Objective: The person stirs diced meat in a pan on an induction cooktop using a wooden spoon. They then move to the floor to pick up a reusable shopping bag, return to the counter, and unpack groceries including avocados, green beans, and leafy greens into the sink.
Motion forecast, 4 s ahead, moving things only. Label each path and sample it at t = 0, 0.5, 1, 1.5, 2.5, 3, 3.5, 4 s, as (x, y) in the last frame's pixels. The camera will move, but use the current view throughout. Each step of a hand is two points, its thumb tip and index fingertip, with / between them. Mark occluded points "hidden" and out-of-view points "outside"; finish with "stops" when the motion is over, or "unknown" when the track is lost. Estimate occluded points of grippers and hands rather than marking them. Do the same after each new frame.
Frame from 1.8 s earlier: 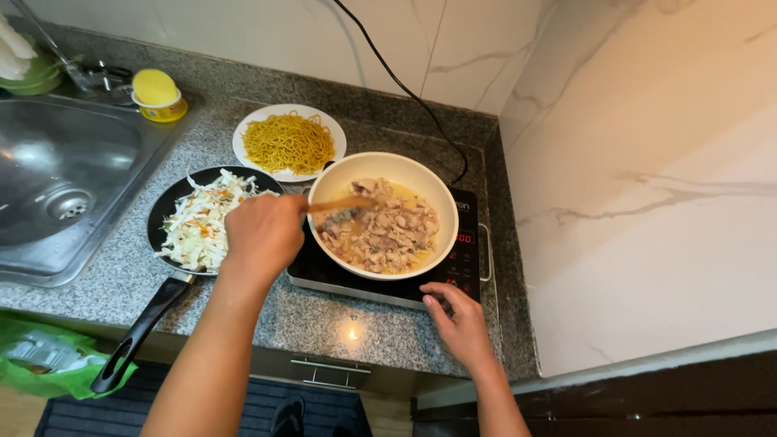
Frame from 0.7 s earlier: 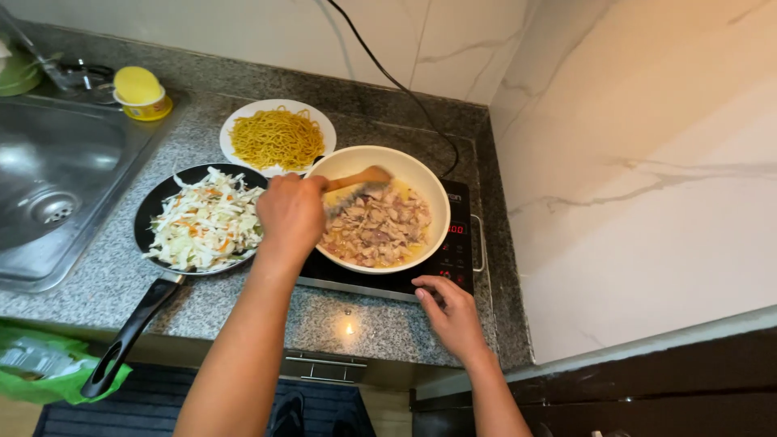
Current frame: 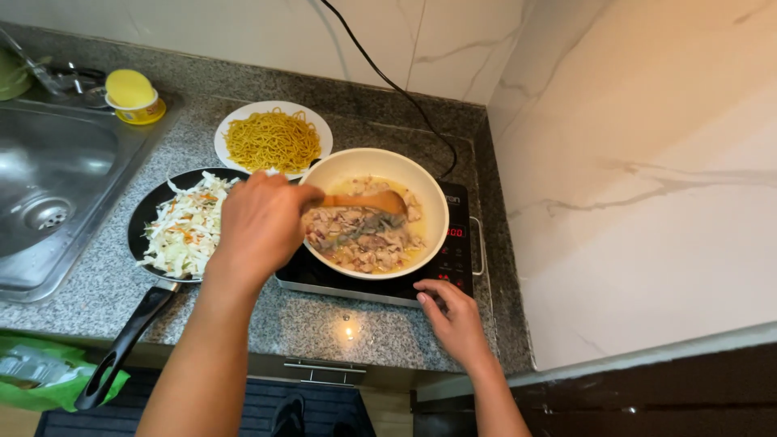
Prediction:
wooden spoon: (340, 202) (284, 203) hidden hidden (323, 211) (323, 219) (274, 228) (304, 225)
left hand: (300, 204)/(313, 198) (250, 194)/(240, 201) (316, 154)/(294, 160) (323, 172)/(316, 180) (291, 162)/(292, 175) (291, 179)/(292, 189) (249, 229)/(254, 233) (301, 231)/(303, 217)
right hand: (422, 298)/(419, 287) (418, 299)/(415, 287) (417, 301)/(413, 290) (416, 300)/(413, 289) (415, 298)/(408, 291) (414, 296)/(407, 289) (413, 295)/(405, 288) (402, 298)/(397, 289)

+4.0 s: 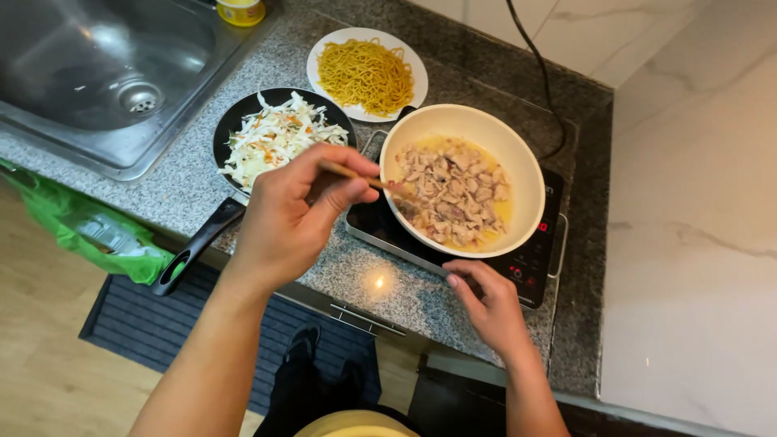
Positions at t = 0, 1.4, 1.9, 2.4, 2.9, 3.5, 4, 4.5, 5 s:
wooden spoon: (370, 181) (433, 196) (414, 165) (403, 134) (400, 100) hidden hidden (431, 97) (470, 135)
left hand: (366, 186)/(371, 171) (429, 184)/(434, 175) (422, 134)/(417, 121) (415, 138)/(418, 114) (411, 105)/(420, 60) (440, 84)/(445, 73) (440, 94)/(455, 90) (422, 91)/(403, 81) (454, 110)/(451, 95)
right hand: (450, 280)/(447, 268) (473, 268)/(492, 237) (466, 268)/(482, 233) (461, 270)/(474, 232) (462, 268)/(474, 233) (460, 269)/(470, 232) (457, 271)/(470, 233) (474, 273)/(490, 240) (497, 266)/(515, 239)

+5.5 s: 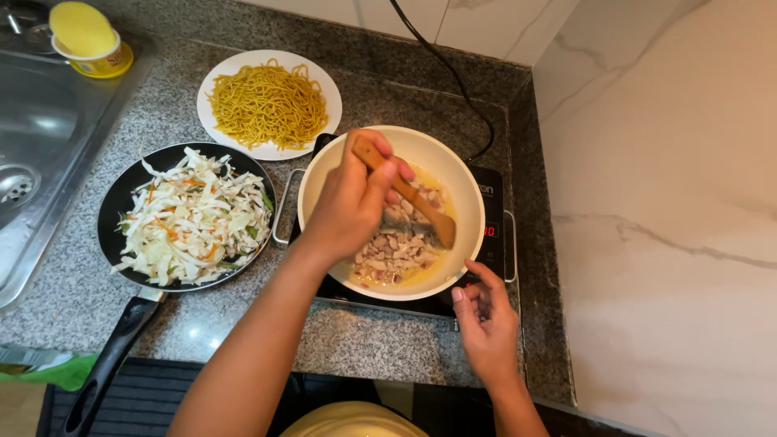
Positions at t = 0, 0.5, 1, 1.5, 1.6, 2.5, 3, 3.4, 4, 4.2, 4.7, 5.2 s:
wooden spoon: (408, 192) (348, 185) (321, 254) (333, 272) (314, 264) (326, 243) (380, 261) (406, 259) (393, 246) (389, 243) (393, 252) (332, 235)
left hand: (388, 165)/(387, 154) (315, 152)/(316, 136) (323, 225)/(294, 215) (327, 272)/(336, 264) (302, 257)/(300, 249) (325, 222)/(322, 223) (387, 243)/(384, 241) (430, 242)/(411, 237) (423, 229)/(398, 228) (414, 221)/(392, 225) (412, 231)/(390, 226) (326, 196)/(319, 194)
right hand: (456, 298)/(467, 265) (453, 295)/(461, 264) (423, 299)/(426, 268) (420, 305)/(421, 274) (420, 306)/(422, 277) (424, 313)/(424, 285) (424, 314)/(424, 285) (428, 305)/(428, 277) (429, 307)/(429, 278) (429, 306)/(429, 277) (426, 311)/(428, 279) (421, 308)/(424, 278)

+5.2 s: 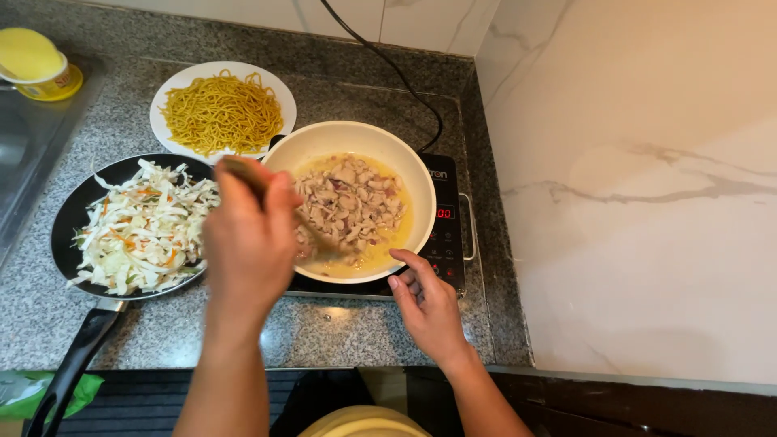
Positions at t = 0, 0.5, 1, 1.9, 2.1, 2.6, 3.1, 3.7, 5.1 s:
wooden spoon: (291, 214) (286, 193) (290, 191) (165, 222) (132, 246) (160, 236) (177, 231) (93, 274) (107, 248)
left hand: (281, 176)/(274, 176) (274, 167)/(263, 165) (277, 172)/(270, 165) (76, 242)/(71, 241) (37, 301)/(24, 293) (161, 292)/(134, 280) (189, 280)/(164, 269) (59, 336)/(52, 345) (42, 313)/(41, 309)
right hand: (393, 283)/(392, 254) (392, 282)/(391, 253) (392, 282)/(390, 254) (377, 282)/(371, 256) (362, 291)/(357, 264) (327, 323)/(313, 306) (310, 345)/(296, 334) (314, 347)/(302, 333) (303, 351)/(287, 336)

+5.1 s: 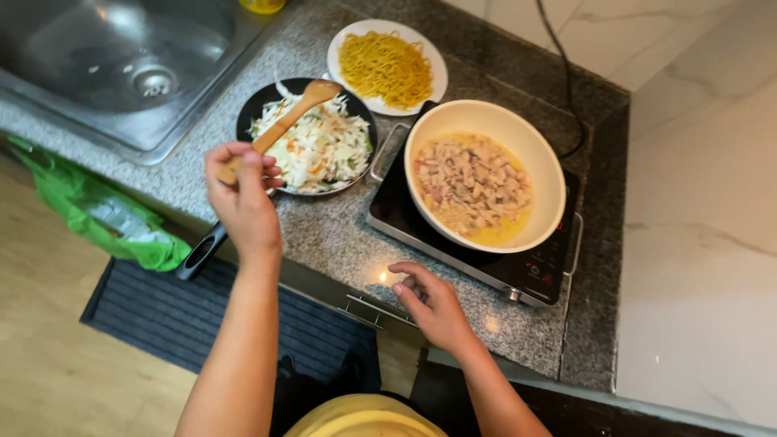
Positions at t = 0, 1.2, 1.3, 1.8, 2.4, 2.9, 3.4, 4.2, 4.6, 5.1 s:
wooden spoon: (279, 127) (327, 89) stops
left hand: (249, 152)/(246, 148) outside outside outside outside outside outside outside outside outside
right hand: (397, 289)/(390, 270) outside outside outside outside outside outside outside outside outside

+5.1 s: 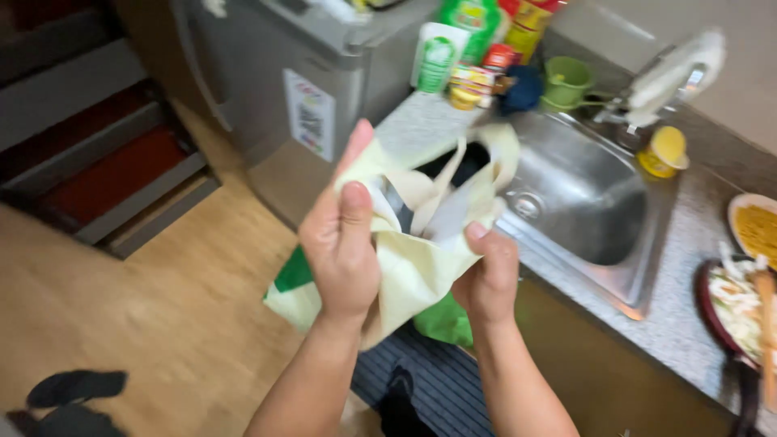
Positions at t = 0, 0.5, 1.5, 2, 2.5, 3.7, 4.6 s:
cream reusable shopping bag: (401, 237) (759, 96) (695, 179) (727, 165) (642, 183) (615, 180) (627, 177)
black cloth: (459, 165) (459, 165) (459, 165) (681, 161) (718, 78) stops
red and silver packet: (31, 354) (31, 354) (31, 354) (615, 190) (540, 197) (560, 185) (543, 166)
small round green watermelon: hidden hidden hidden hidden hidden (584, 201) (761, 179)
left hand: (364, 188)/(370, 142) (594, 102)/(605, 81) (597, 197)/(611, 199) (599, 147)/(669, 128) (543, 182)/(536, 172) (557, 158)/(543, 153) (539, 142)/(545, 128)
right hand: (479, 233)/(453, 213) (659, 216)/(631, 222) (661, 296)/(644, 326) (634, 203)/(660, 182) (610, 241)/(617, 219) (562, 207)/(585, 207) (775, 180)/outside

